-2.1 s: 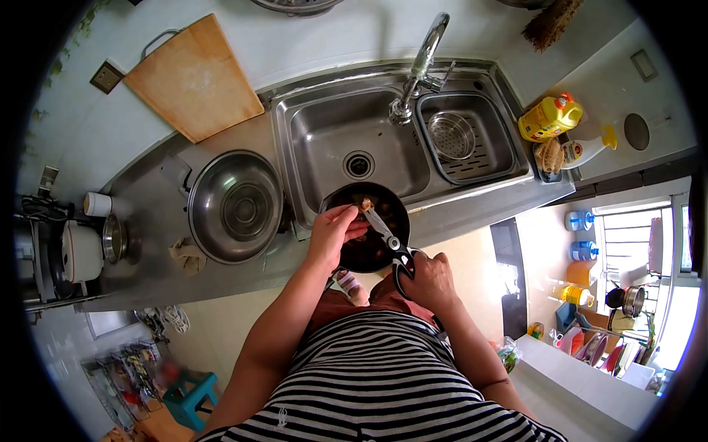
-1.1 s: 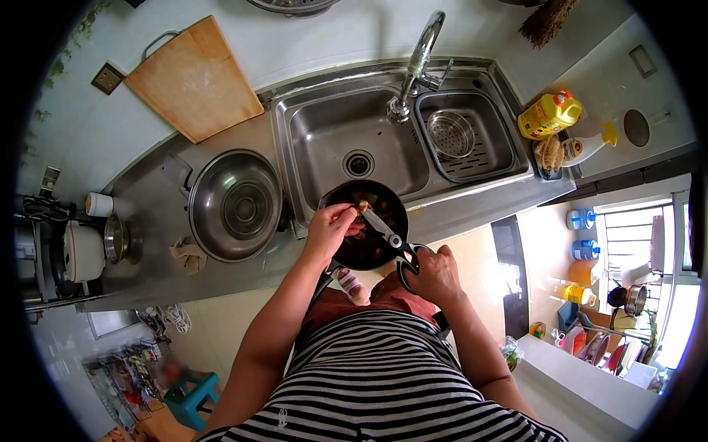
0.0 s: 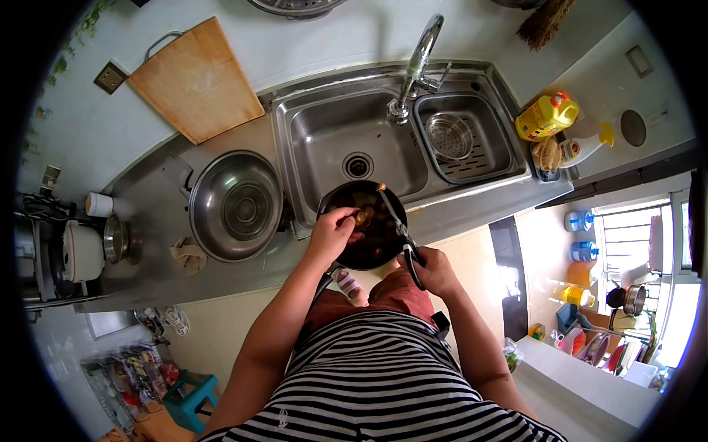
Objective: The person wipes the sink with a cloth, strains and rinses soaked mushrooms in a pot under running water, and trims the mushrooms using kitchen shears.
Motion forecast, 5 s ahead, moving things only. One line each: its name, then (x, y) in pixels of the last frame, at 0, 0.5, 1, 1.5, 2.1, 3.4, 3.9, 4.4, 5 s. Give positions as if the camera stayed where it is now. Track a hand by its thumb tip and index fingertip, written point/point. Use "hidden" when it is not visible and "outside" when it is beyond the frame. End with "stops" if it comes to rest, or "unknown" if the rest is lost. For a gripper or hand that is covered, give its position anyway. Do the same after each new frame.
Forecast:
black-handled kitchen shears: (404, 233) (409, 218) (412, 224) (414, 229) (413, 227) (393, 255) (410, 246) (409, 245) (400, 252)
soaked brown mushroom: hidden hidden hidden hidden (388, 229) (351, 219) hidden hidden hidden
left hand: (355, 217)/(359, 214) (357, 233)/(359, 223) (381, 226)/(384, 220) (373, 219)/(375, 211) (382, 231)/(388, 224) (348, 220)/(350, 210) (365, 219)/(362, 215) (376, 256)/(375, 245) (367, 219)/(370, 211)
right hand: (401, 258)/(414, 266) (413, 240)/(428, 245) (415, 251)/(428, 257) (418, 257)/(430, 263) (417, 257)/(430, 261) (407, 283)/(419, 280) (420, 275)/(429, 270) (418, 274)/(428, 269) (412, 279)/(426, 279)

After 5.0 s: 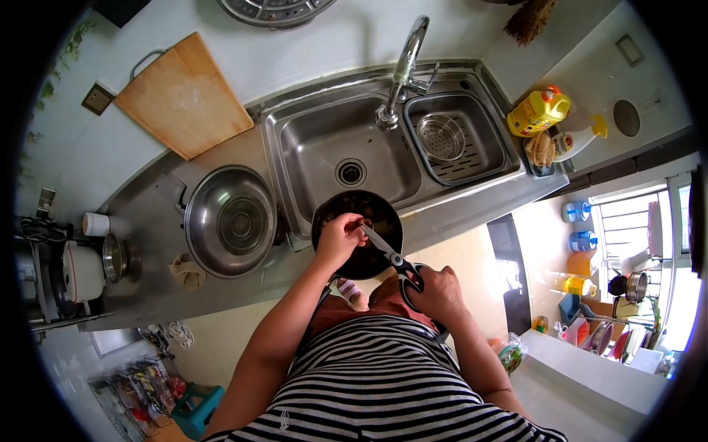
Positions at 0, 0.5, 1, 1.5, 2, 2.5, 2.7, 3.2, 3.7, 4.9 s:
black-handled kitchen shears: (396, 260) (398, 260) (395, 258) (392, 256) (388, 253) (389, 257) (390, 262) (401, 215) (393, 215) (402, 222)
soaked brown mushroom: (364, 225) (363, 225) (364, 223) (362, 220) (358, 219) (362, 220) (363, 224) (368, 234) (372, 243) (375, 250)
left hand: (362, 228)/(364, 220) (360, 227)/(363, 223) (359, 224)/(362, 222) (356, 220)/(361, 221) (352, 219)/(357, 220) (355, 223)/(359, 221) (356, 225)/(360, 217) (363, 235)/(368, 225) (368, 247)/(373, 232) (368, 239)/(372, 239)
right hand: (410, 286)/(423, 285) (410, 287)/(425, 283) (405, 286)/(421, 284) (401, 285)/(417, 283) (397, 282)/(414, 280) (396, 277)/(398, 300) (396, 282)/(399, 302) (384, 240)/(383, 246) (379, 241)/(380, 250) (388, 250)/(383, 251)

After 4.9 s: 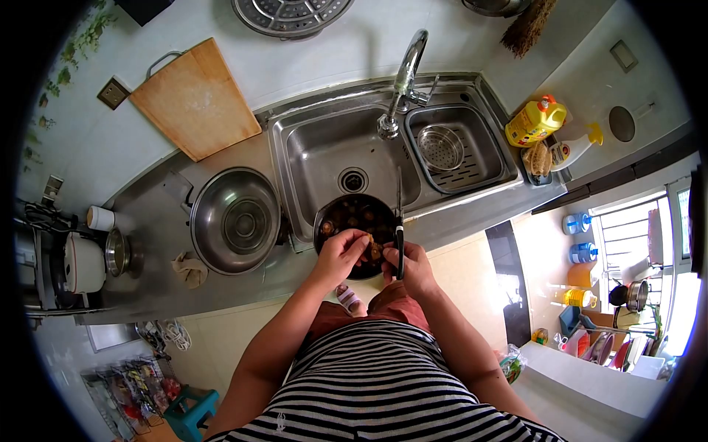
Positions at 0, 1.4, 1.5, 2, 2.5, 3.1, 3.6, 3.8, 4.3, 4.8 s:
black-handled kitchen shears: (399, 223) (394, 222) (399, 224) (416, 229) (403, 235) (393, 242) (398, 247) (398, 247) (396, 248) (396, 254)
soaked brown mushroom: hidden hidden hidden hidden (372, 236) (362, 225) hidden hidden hidden hidden
left hand: (367, 238)/(370, 240) (342, 226)/(346, 214) (344, 235)/(348, 224) (350, 250)/(351, 240) (358, 238)/(365, 230) (355, 233)/(360, 221) (353, 261)/(355, 250) (351, 258)/(354, 249) (360, 247)/(359, 241) (363, 234)/(366, 226)
right hand: (386, 249)/(382, 251) (384, 254)/(384, 256) (390, 259)/(390, 255) (405, 261)/(406, 264) (397, 265)/(400, 270) (394, 275)/(405, 279) (400, 281)/(410, 284) stops

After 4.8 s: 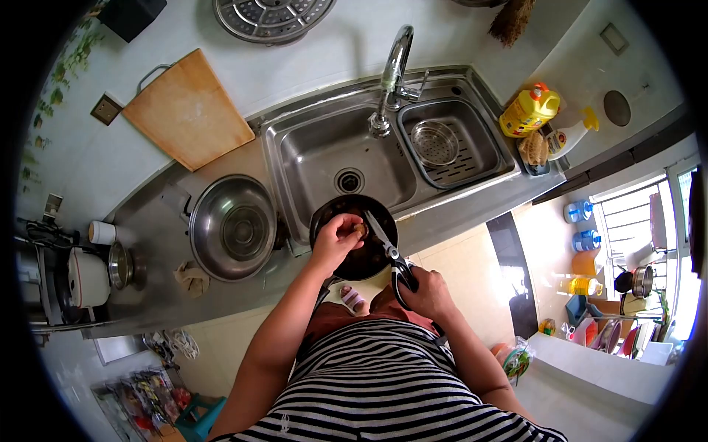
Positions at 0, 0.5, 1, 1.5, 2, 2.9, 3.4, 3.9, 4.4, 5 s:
left hand: (359, 234)/(362, 226) (348, 236)/(352, 220) (359, 265)/(362, 260) (363, 262)/(361, 255) (355, 243)/(355, 234) (354, 239)/(353, 233) (342, 250)/(346, 246) (341, 243)/(345, 237) (350, 230)/(352, 216) (345, 232)/(349, 224)

